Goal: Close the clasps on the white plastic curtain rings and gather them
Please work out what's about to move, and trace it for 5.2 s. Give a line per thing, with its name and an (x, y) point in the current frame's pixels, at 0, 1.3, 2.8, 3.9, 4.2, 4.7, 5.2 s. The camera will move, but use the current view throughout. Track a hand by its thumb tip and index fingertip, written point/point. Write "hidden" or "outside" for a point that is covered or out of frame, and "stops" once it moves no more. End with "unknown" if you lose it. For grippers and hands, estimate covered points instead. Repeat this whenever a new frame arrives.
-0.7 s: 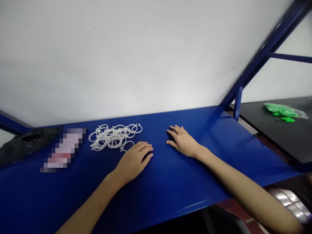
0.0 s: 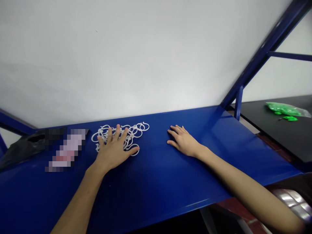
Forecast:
white plastic curtain ring: hidden (155, 151) (169, 139) (175, 137) (175, 137) (175, 137) hidden
white plastic curtain ring: (137, 133) (137, 133) (139, 135) (159, 152) (157, 157) (174, 135) hidden
left hand: (137, 146)/(127, 128) (155, 151)/(158, 148) (142, 142)/(142, 136) (154, 149)/(155, 151) (151, 154)/(155, 158) (145, 143)/(145, 130) (148, 146)/(149, 145)
right hand: (167, 142)/(167, 131) (158, 155)/(155, 144) (170, 134)/(167, 134) (162, 152)/(161, 153) (162, 159)/(159, 161) (173, 132)/(171, 128) (163, 145)/(161, 137)

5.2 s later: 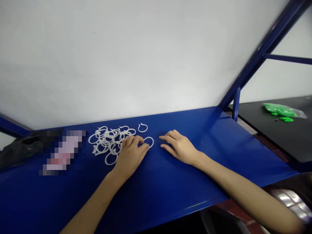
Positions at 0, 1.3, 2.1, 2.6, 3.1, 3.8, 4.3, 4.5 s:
white plastic curtain ring: (148, 142) (172, 136) hidden hidden hidden hidden hidden hidden
white plastic curtain ring: (143, 128) (143, 128) (158, 145) (156, 155) (166, 139) hidden hidden hidden
white plastic curtain ring: hidden hidden hidden hidden hidden (132, 152) (140, 162) (140, 162)
left hand: (147, 147)/(148, 147) (147, 139)/(147, 133) (154, 150)/(152, 151) (151, 150)/(153, 155) (141, 143)/(139, 141) (127, 141)/(129, 132) (130, 139)/(134, 134) (136, 140)/(139, 137)
right hand: (162, 146)/(159, 138) (172, 131)/(169, 130) (165, 144)/(161, 138) (161, 157)/(163, 160) (167, 136)/(164, 136) (168, 136)/(166, 132) (159, 153)/(155, 147) (155, 159)/(152, 150)

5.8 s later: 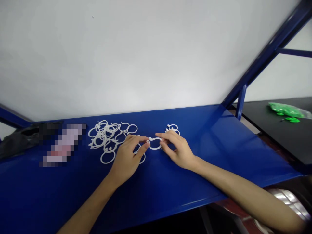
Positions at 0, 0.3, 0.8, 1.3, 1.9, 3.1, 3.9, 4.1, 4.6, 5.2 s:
white plastic curtain ring: (155, 144) (152, 151) (153, 154) (172, 128) hidden hidden hidden hidden hidden hidden
white plastic curtain ring: hidden hidden hidden hidden hidden (156, 143) (159, 145) (156, 144) (153, 149) (168, 133)
left hand: (148, 142)/(148, 140) (150, 144)/(153, 143) (151, 149)/(157, 148) (133, 139)/(139, 134) (131, 137)/(132, 138) (141, 139)/(140, 140) (155, 145)/(156, 147) (151, 141)/(150, 140) (147, 143)/(147, 139) (143, 139)/(144, 133)
right hand: (163, 142)/(156, 135) (158, 151)/(154, 150) (161, 157)/(152, 156) (174, 125)/(172, 122) (170, 128)/(167, 125) (160, 143)/(155, 137) (162, 141)/(165, 142) (160, 145)/(156, 139) (158, 148)/(159, 152) (170, 129)/(168, 130)

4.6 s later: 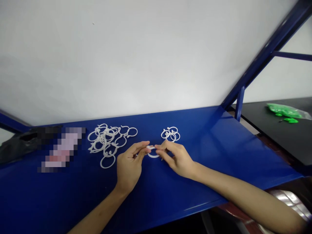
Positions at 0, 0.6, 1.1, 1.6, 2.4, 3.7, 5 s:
white plastic curtain ring: (154, 152) (168, 136) hidden hidden hidden hidden hidden
white plastic curtain ring: hidden (142, 151) (142, 151) (149, 150) (155, 150) (170, 138) hidden
white plastic curtain ring: (138, 159) (138, 159) (138, 159) hidden hidden (144, 151) (171, 135)
left hand: (148, 146)/(147, 143) (143, 143)/(144, 137) (139, 144)/(138, 147) (143, 144)/(143, 147) (152, 147)/(152, 148) (139, 146)/(139, 149) (135, 140)/(133, 131)
right hand: (159, 151)/(160, 156) (170, 132)/(168, 133) (176, 126)/(175, 125) (158, 153)/(157, 144) (161, 151)/(157, 150) (167, 136)/(165, 132) (170, 132)/(166, 129)

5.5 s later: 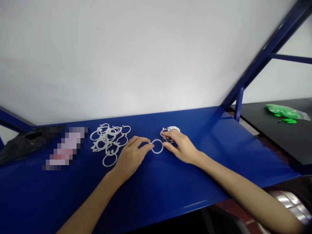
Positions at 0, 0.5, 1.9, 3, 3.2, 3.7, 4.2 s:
white plastic curtain ring: (122, 140) (122, 140) (150, 145) (158, 153) (159, 156) (171, 127) hidden
left hand: (147, 147)/(153, 146) (153, 147)/(154, 150) (152, 151)/(152, 153) (153, 150)/(155, 152) (152, 153)/(154, 157) (122, 141)/(128, 136) (118, 144)/(119, 145)
right hand: (163, 144)/(160, 134) (161, 148)/(161, 150) (164, 141)/(162, 137) (161, 153)/(159, 155) (161, 157)/(159, 159) (171, 122)/(170, 124) (170, 123)/(170, 123)

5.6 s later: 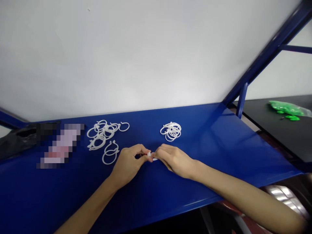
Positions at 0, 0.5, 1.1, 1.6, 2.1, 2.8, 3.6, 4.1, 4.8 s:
white plastic curtain ring: (153, 157) (159, 144) (159, 139) stops
white plastic curtain ring: (111, 149) hidden hidden (146, 154) (156, 157) (153, 150) (166, 134) hidden hidden
white plastic curtain ring: (109, 157) (117, 154) (125, 150) (141, 152) (136, 153) (133, 153) (130, 152) (145, 153) (151, 151)
left hand: (149, 154)/(150, 160) (133, 143)/(138, 135) (125, 143)/(126, 143) (145, 147)/(143, 146) (142, 145)/(142, 146) (150, 147)/(151, 149) (132, 146)/(133, 141) (145, 147)/(144, 148) (150, 146)/(149, 151)
right hand: (158, 157)/(152, 161) (160, 140)/(158, 141) (167, 130)/(165, 129) (149, 163)/(149, 155) (156, 151)/(152, 150) (156, 148)/(157, 152) (166, 130)/(163, 125) (158, 142)/(156, 134) (157, 150)/(154, 149)

